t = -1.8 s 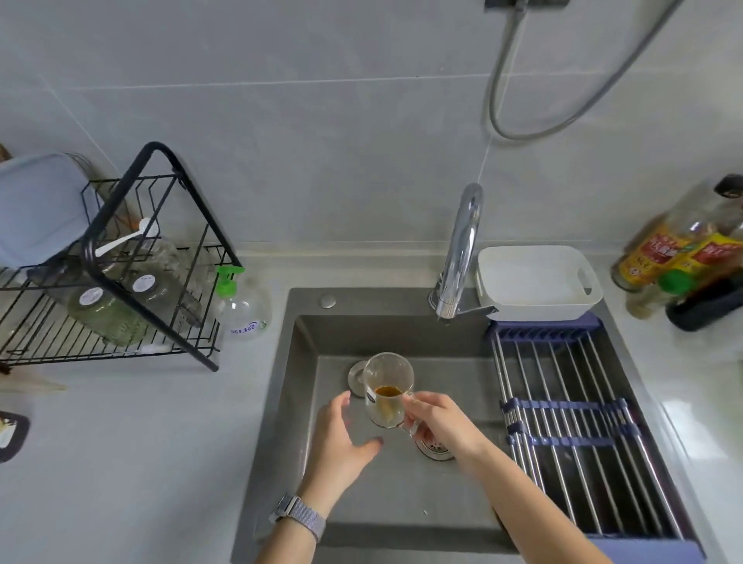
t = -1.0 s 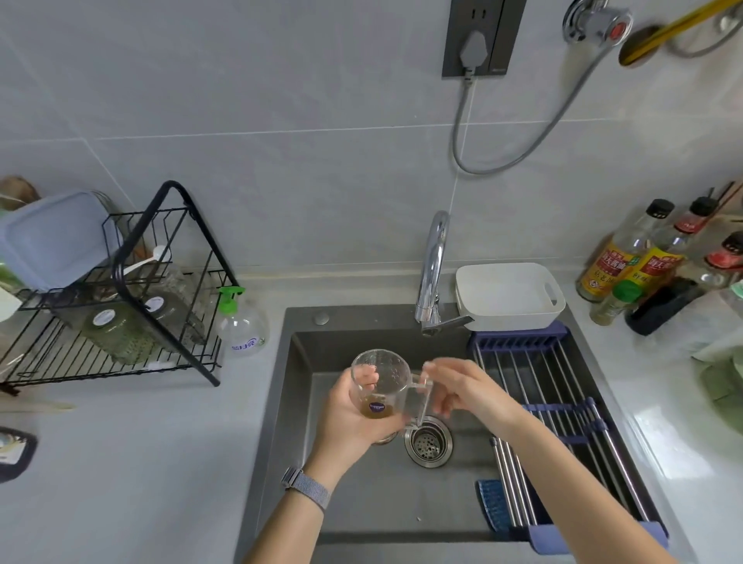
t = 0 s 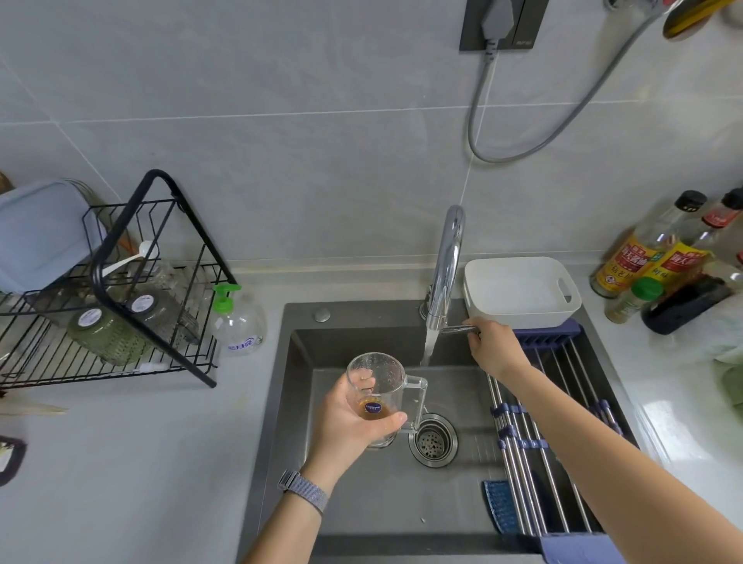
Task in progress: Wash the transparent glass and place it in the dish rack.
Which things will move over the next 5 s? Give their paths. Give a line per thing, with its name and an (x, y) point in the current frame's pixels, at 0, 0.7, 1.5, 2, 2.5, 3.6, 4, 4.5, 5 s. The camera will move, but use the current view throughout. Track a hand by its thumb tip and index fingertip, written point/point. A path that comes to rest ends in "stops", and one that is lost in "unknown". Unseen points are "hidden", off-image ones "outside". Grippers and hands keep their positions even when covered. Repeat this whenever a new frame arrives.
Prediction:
transparent glass mug: (377, 391) (375, 432) (367, 473) (374, 446) (406, 424) (404, 396) (412, 393) (406, 397) (401, 391)
left hand: (403, 419)/(373, 374) (404, 433)/(382, 415) (375, 423)/(378, 453) (382, 411)/(372, 442) (428, 441)/(404, 398) (388, 372)/(413, 393) (397, 377)/(417, 392) (390, 374)/(409, 403) (386, 372)/(419, 378)
right hand: (475, 332)/(467, 324) (403, 418)/(399, 436) (386, 449)/(379, 464) (384, 429)/(392, 444) (406, 444)/(430, 460) (436, 404)/(452, 382) (412, 401)/(418, 422) (433, 423)/(422, 407) (407, 411)/(396, 408)

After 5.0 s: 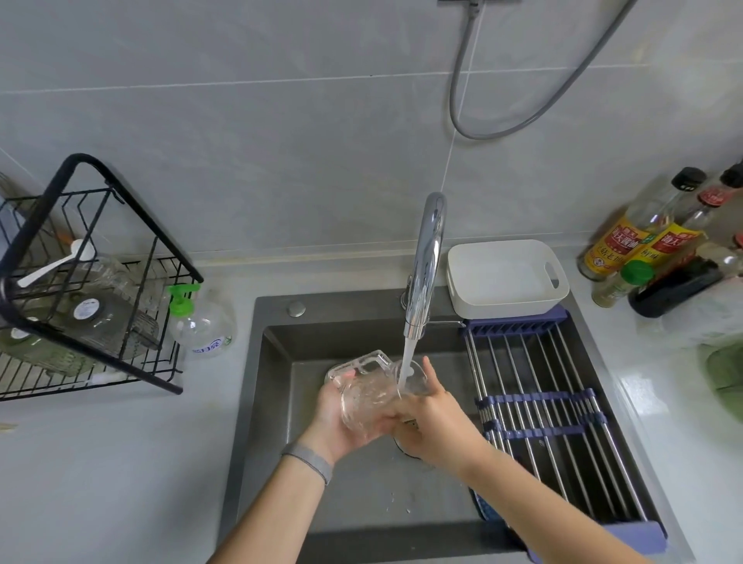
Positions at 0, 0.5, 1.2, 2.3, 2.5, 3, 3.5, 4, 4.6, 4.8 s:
left hand: (365, 374)/(400, 380) (364, 363)/(391, 376) (357, 374)/(377, 373) (364, 364)/(381, 380) (361, 366)/(385, 387) (366, 390)/(392, 396) (359, 384)/(399, 402) (365, 371)/(395, 387) (373, 372)/(394, 380) (376, 375)/(396, 390)
right hand: (388, 419)/(376, 415) (386, 416)/(370, 407) (388, 413)/(377, 414) (385, 442)/(372, 411) (412, 453)/(387, 411) (386, 428)/(368, 418) (401, 431)/(388, 432) (388, 429)/(393, 424) (383, 421)/(378, 418) (404, 426)/(402, 413)

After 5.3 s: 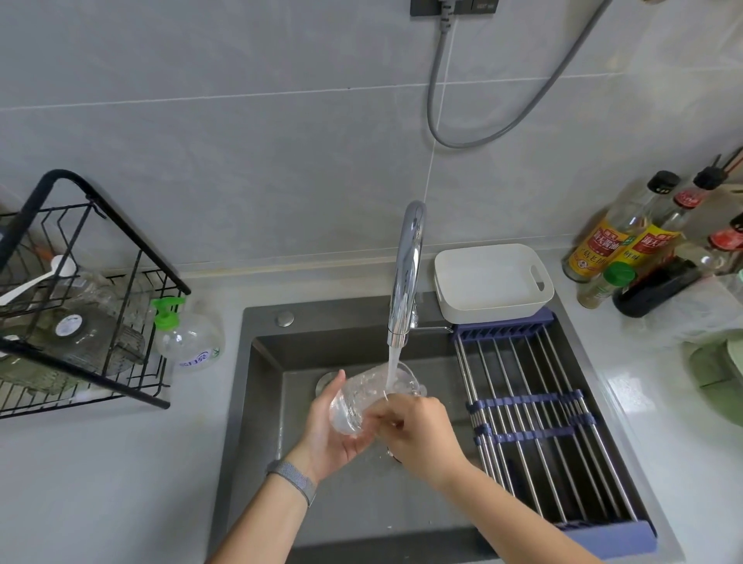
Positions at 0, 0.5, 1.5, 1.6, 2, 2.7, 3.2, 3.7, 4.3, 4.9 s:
transparent glass mug: (370, 398) (369, 402) (356, 401) (354, 401) (365, 413) (360, 399) (359, 399) (359, 400) (378, 404) (382, 414)
left hand: (350, 374)/(381, 392) (350, 376)/(384, 391) (341, 374)/(381, 394) (331, 373)/(377, 387) (348, 386)/(385, 393) (349, 375)/(379, 390) (344, 375)/(368, 389) (340, 368)/(373, 405) (351, 385)/(391, 401) (377, 371)/(386, 375)
right hand: (373, 423)/(366, 424) (358, 424)/(361, 424) (387, 413)/(383, 410) (385, 417)/(376, 413) (384, 442)/(385, 434) (380, 417)/(382, 412) (366, 423)/(358, 421) (374, 421)/(369, 413) (409, 407)/(406, 408) (398, 389)/(396, 418)

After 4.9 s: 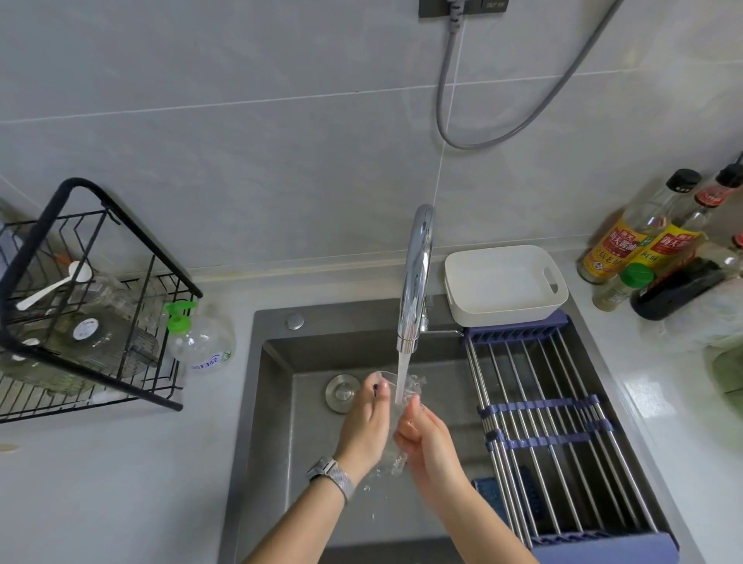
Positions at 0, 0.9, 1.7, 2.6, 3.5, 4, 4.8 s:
transparent glass mug: (392, 419) (396, 409) (399, 402) (394, 397) (399, 420) (392, 421) (349, 426)
left hand: (387, 376)/(396, 380) (364, 365)/(391, 388) (388, 355)/(422, 372) (388, 367)/(401, 367) (395, 380)/(384, 408) (385, 388)/(382, 406) (349, 425)/(316, 443)
right hand: (408, 394)/(407, 423) (418, 381)/(416, 410) (429, 368)/(425, 359) (408, 364)/(391, 376) (433, 376)/(388, 392) (429, 393)/(410, 406) (450, 342)/(462, 322)

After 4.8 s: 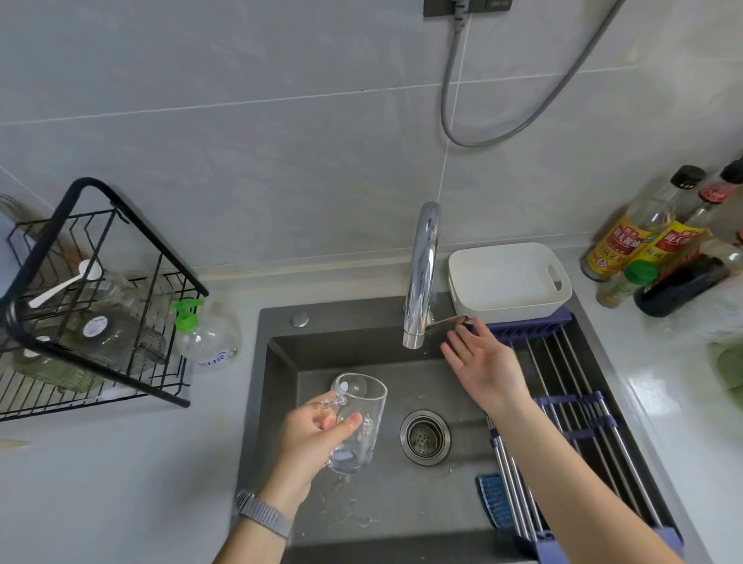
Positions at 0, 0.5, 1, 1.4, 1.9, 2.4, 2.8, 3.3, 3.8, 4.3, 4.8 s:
transparent glass mug: (355, 422) (384, 420) (421, 421) (418, 421) (424, 426) (417, 430) (383, 429) (238, 492) (6, 563) outside outside
left hand: (355, 421)/(322, 438) (367, 411)/(382, 406) (374, 446)/(374, 445) (355, 452)/(362, 455) (342, 456)/(351, 462) (346, 460)/(353, 462) (314, 464)/(308, 455) (242, 504)/(218, 411) outside/(70, 475) outside outside
right hand: (454, 339)/(466, 319) (385, 438)/(397, 406) (412, 438)/(445, 401) (412, 453)/(423, 390) (418, 457)/(424, 397) (406, 456)/(427, 400) (400, 412)/(388, 423) (206, 507)/(248, 462) outside/(20, 491) outside/(7, 448) (86, 470)/(69, 475)

